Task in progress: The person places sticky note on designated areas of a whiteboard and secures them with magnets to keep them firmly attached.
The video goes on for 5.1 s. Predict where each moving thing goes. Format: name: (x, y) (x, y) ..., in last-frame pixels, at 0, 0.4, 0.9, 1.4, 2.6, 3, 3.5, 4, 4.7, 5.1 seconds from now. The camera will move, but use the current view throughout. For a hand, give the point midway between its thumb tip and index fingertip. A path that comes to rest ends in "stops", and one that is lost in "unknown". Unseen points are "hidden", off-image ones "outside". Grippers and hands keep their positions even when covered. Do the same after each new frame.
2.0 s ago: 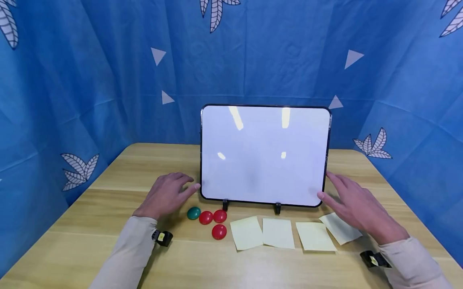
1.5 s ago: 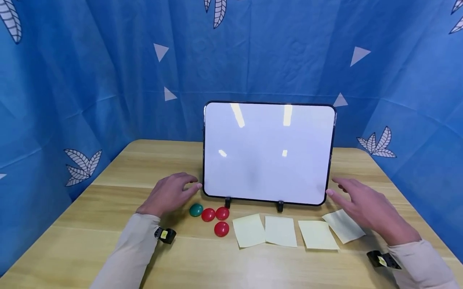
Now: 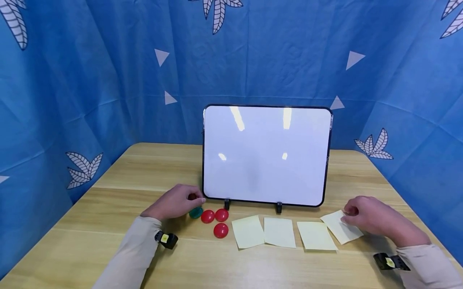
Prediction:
green round magnet: (196, 212) (196, 212) (197, 212) (198, 211) (196, 210) (198, 206) (199, 197) (200, 194) (203, 194) (205, 193)
pale yellow sticky note: (341, 227) (342, 227) (342, 226) (342, 225) (341, 224) (340, 215) (342, 204) (343, 203) (344, 199) (343, 197)
left hand: (201, 205) (200, 207) (197, 209) (197, 212) (196, 213) (197, 209) (199, 201) (201, 199) (204, 198) (206, 197)
right hand: (342, 219) (345, 223) (340, 216) (338, 218) (344, 214) (345, 206) (349, 193) (350, 191) (352, 187) (351, 186)

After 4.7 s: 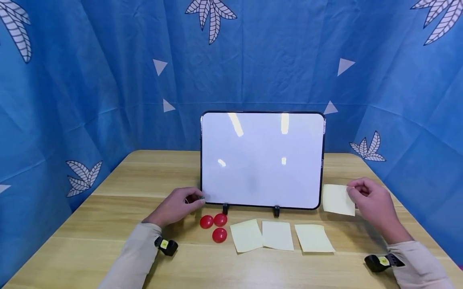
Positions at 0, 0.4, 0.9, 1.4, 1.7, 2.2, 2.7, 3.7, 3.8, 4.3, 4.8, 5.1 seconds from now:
green round magnet: (201, 198) (203, 197) (204, 197) (205, 197) (207, 195) (213, 190) (218, 183) (224, 189) (225, 190) (229, 190) stops
pale yellow sticky note: (339, 200) (338, 198) (339, 199) (337, 198) (333, 199) (324, 195) (316, 183) (308, 168) (307, 167) (308, 163) stops
left hand: (202, 202) (204, 202) (205, 201) (206, 201) (207, 200) (213, 193) (219, 187) (226, 194) (227, 194) (229, 196) (229, 195) (231, 193)
right hand: (347, 188) (346, 187) (347, 187) (346, 187) (341, 187) (331, 182) (323, 170) (315, 155) stops

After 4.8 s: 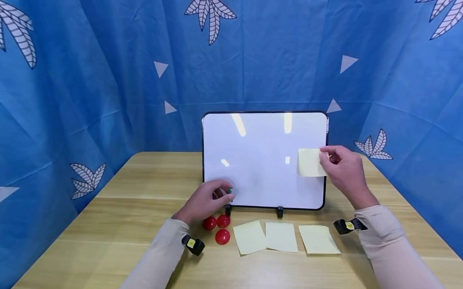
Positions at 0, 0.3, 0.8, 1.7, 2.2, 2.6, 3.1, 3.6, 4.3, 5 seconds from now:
green round magnet: (230, 191) (232, 191) (239, 186) (257, 173) (268, 168) (274, 164) (284, 160) (293, 151) (306, 152) (311, 150)
left hand: (231, 196) (233, 194) (240, 190) (258, 175) (269, 170) (275, 165) (285, 161) (294, 152) (309, 153) (312, 152)

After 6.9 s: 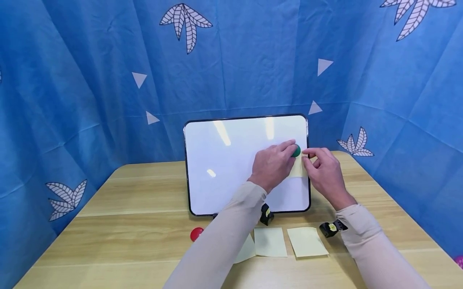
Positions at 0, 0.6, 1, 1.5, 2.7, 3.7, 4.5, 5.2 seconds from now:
left hand: (295, 154) (286, 169) (278, 186) (262, 204) (219, 214) (197, 225) (194, 228) (196, 234)
right hand: (302, 156) (304, 156) (305, 156) (298, 160) (273, 186) (282, 209) (290, 218) (300, 231)

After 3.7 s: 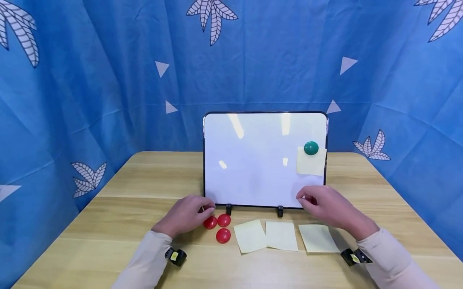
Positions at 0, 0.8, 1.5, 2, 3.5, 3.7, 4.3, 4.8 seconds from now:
red round magnet: (210, 222) (210, 222) (210, 222) (211, 222) (211, 221) (211, 221) (211, 216) (210, 211)
pale yellow sticky note: (318, 238) (318, 238) (318, 238) (318, 239) (316, 234) (315, 231) (310, 226) (309, 221)
left hand: (211, 213) (208, 216) (210, 221) (210, 224) (209, 225) (209, 224) (210, 219) (210, 214)
right hand: (296, 204) (303, 214) (312, 226) (319, 232) (320, 225) (319, 223) (316, 215) (314, 209)

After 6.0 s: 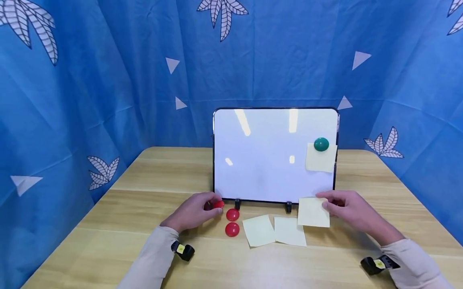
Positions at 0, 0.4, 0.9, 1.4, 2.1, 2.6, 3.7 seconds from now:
pale yellow sticky note: (314, 212) (315, 213) (315, 212) (313, 210) (307, 198) (300, 181) (293, 167)
right hand: (317, 200) (316, 201) (316, 203) (316, 200) (309, 190) (304, 173) (297, 160)

